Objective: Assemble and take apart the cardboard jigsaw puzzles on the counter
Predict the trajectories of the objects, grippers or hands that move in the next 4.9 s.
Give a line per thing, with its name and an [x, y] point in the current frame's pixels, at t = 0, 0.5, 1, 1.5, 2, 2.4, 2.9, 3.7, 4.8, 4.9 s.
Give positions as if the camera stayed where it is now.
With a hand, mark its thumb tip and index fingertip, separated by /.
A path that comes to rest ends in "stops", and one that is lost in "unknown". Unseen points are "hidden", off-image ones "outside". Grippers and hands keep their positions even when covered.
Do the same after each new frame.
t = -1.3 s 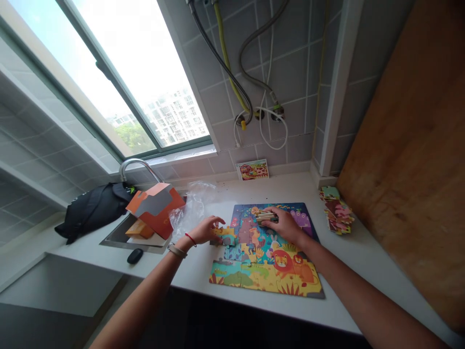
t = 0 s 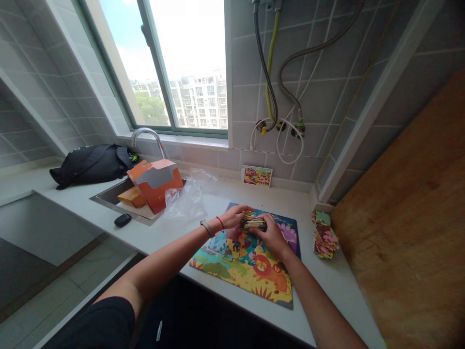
gray elephant jigsaw section: [206, 260] [206, 260] [210, 259] [214, 260] [217, 257] [219, 264] [216, 268] [216, 270] [222, 265] [221, 260]
left hand: [245, 214]/[253, 212] [248, 220]/[246, 210] [205, 273]/[206, 248] [206, 272]/[212, 248] [215, 247]/[215, 244] [218, 284]/[224, 258] [217, 282]/[222, 264] [210, 285]/[218, 258] [224, 265]/[221, 261] [224, 261]/[217, 257]

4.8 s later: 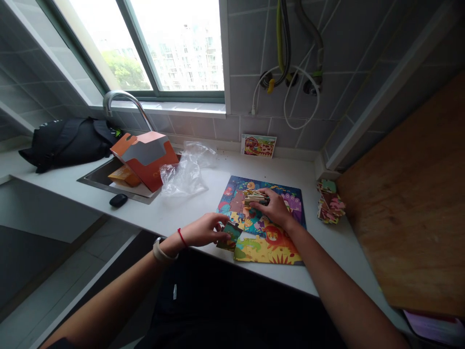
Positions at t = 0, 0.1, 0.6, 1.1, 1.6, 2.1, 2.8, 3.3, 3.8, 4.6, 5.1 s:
stack of jigsaw pieces: [256, 197] [257, 197] [256, 198] [265, 188] [265, 191] [263, 195] stops
gray elephant jigsaw section: [228, 236] [227, 231] [235, 223] [242, 183] [253, 184] hidden hidden hidden hidden hidden hidden
yellow and green jigsaw section: [251, 250] [251, 250] [251, 250] [251, 250] [251, 250] [251, 250] [253, 253] [253, 254] [254, 255] [260, 256] [264, 256]
left hand: [231, 237]/[227, 234] [230, 233]/[223, 230] [236, 227]/[235, 215] [243, 189]/[237, 183] [252, 187]/[256, 179] [255, 202]/[258, 175] [245, 267]/[257, 259] [247, 270]/[257, 267] [251, 273]/[259, 265] [264, 268]/[269, 254] [264, 264]/[272, 251]
right hand: [251, 202]/[255, 194] [251, 203]/[255, 194] [252, 203]/[255, 194] [261, 192]/[264, 187] [259, 196]/[265, 188] [257, 200]/[262, 189] [254, 201]/[264, 190] [253, 201]/[262, 190] stops

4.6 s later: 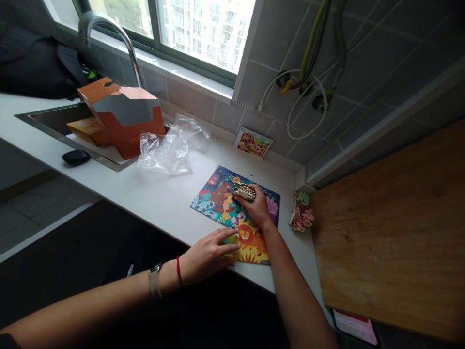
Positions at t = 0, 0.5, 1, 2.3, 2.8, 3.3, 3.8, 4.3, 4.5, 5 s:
stack of jigsaw pieces: [245, 192] [245, 192] [245, 192] [249, 190] [261, 185] [255, 188] [254, 189] [251, 189] [249, 191] [244, 191]
yellow and green jigsaw section: [232, 249] [235, 251] [242, 246] [241, 237] [238, 183] [239, 182] [235, 181] [235, 181] [235, 181] hidden
left hand: [233, 261]/[241, 249] [234, 258]/[245, 247] [235, 257]/[246, 251] [238, 241]/[246, 246] [228, 186]/[235, 188] [232, 184]/[241, 189] [226, 185]/[237, 185] [230, 179]/[237, 182] [230, 179]/[233, 161] [240, 206]/[242, 177]
right hand: [236, 197]/[245, 188] [237, 197]/[245, 188] [237, 198]/[246, 188] [240, 194]/[250, 186] [263, 186]/[262, 184] [256, 187]/[255, 185] [258, 185]/[257, 186] [253, 187]/[250, 185] [248, 188]/[247, 186] [239, 195]/[250, 179]

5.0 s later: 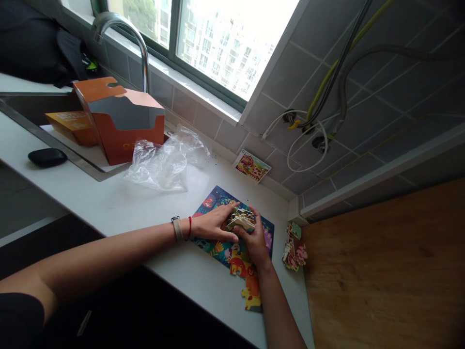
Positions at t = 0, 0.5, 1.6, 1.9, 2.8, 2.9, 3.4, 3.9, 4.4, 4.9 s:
stack of jigsaw pieces: [241, 220] [236, 223] [268, 217] [271, 216] [277, 217] [278, 217] [261, 216] [255, 219] [261, 216] [266, 211]
yellow lion jigsaw section: [247, 279] [247, 279] [250, 279] [249, 277] [247, 250] [241, 239] [244, 209] [249, 208] [244, 208] [247, 210]
left hand: [237, 239]/[240, 203] [237, 238]/[241, 208] [239, 271]/[259, 241] [240, 275]/[259, 244] [258, 223]/[255, 221] [252, 213]/[249, 212] [254, 196]/[247, 196] [262, 199]/[253, 198] [250, 194]/[249, 197] [244, 214]/[254, 210]
right hand: [236, 225]/[248, 207] [229, 232]/[237, 211] [262, 214]/[270, 212] [266, 214]/[274, 213] [272, 214]/[281, 213] [273, 214]/[281, 213] [253, 222]/[261, 210] [246, 224]/[259, 206] [256, 220]/[263, 210] [264, 216]/[272, 209]

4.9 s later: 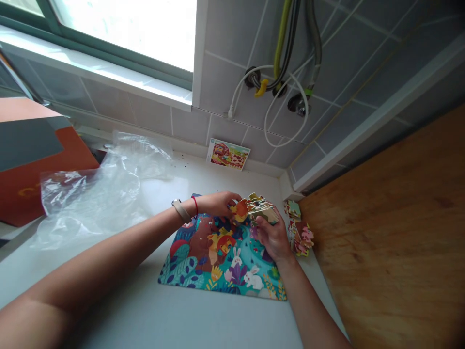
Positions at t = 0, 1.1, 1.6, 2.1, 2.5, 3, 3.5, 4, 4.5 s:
stack of jigsaw pieces: [258, 207] [250, 215] [249, 217] [248, 217] [250, 216] [261, 211] [255, 216] [254, 216] [247, 218]
left hand: [233, 221]/[245, 208] [234, 211]/[241, 216] [215, 223]/[221, 215] [217, 256]/[227, 239] [212, 253]/[230, 224] [214, 223]/[219, 217] [245, 199]/[239, 198] [248, 204]/[241, 202] [240, 207]/[241, 203]
right hand: [257, 216]/[264, 202] [244, 226]/[257, 200] [240, 228]/[251, 204] [239, 229]/[247, 206] [241, 225]/[251, 204] [255, 214]/[261, 201] [251, 226]/[254, 204] [251, 225]/[253, 200] [237, 228]/[249, 200]

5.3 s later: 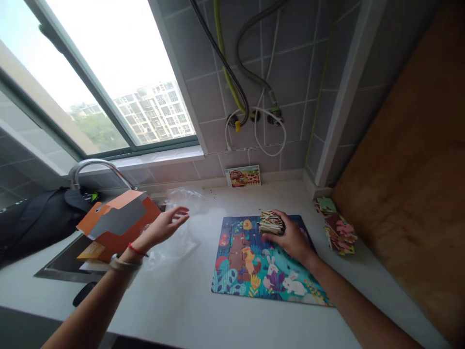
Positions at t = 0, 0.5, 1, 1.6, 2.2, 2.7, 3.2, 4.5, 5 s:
stack of jigsaw pieces: [272, 223] [275, 217] [274, 218] [273, 219] [273, 219] [272, 219] [246, 248] hidden [215, 253]
clear plastic bag: [171, 244] [168, 235] [170, 236] [181, 186] [225, 233] [235, 235] [237, 234] [229, 235] [214, 244]
left hand: [192, 218]/[191, 215] [159, 220]/[160, 212] [174, 218]/[175, 212] [173, 177]/[174, 176] [217, 245]/[216, 231] [224, 230]/[221, 231] [237, 228]/[231, 239] [265, 289]/[262, 297] [204, 214]/[202, 227]
right hand: [263, 233]/[269, 212] [267, 226]/[276, 205] [264, 230]/[272, 207] [266, 229]/[274, 207] [266, 228]/[274, 207] [271, 226]/[272, 207] [247, 240]/[241, 242] unknown

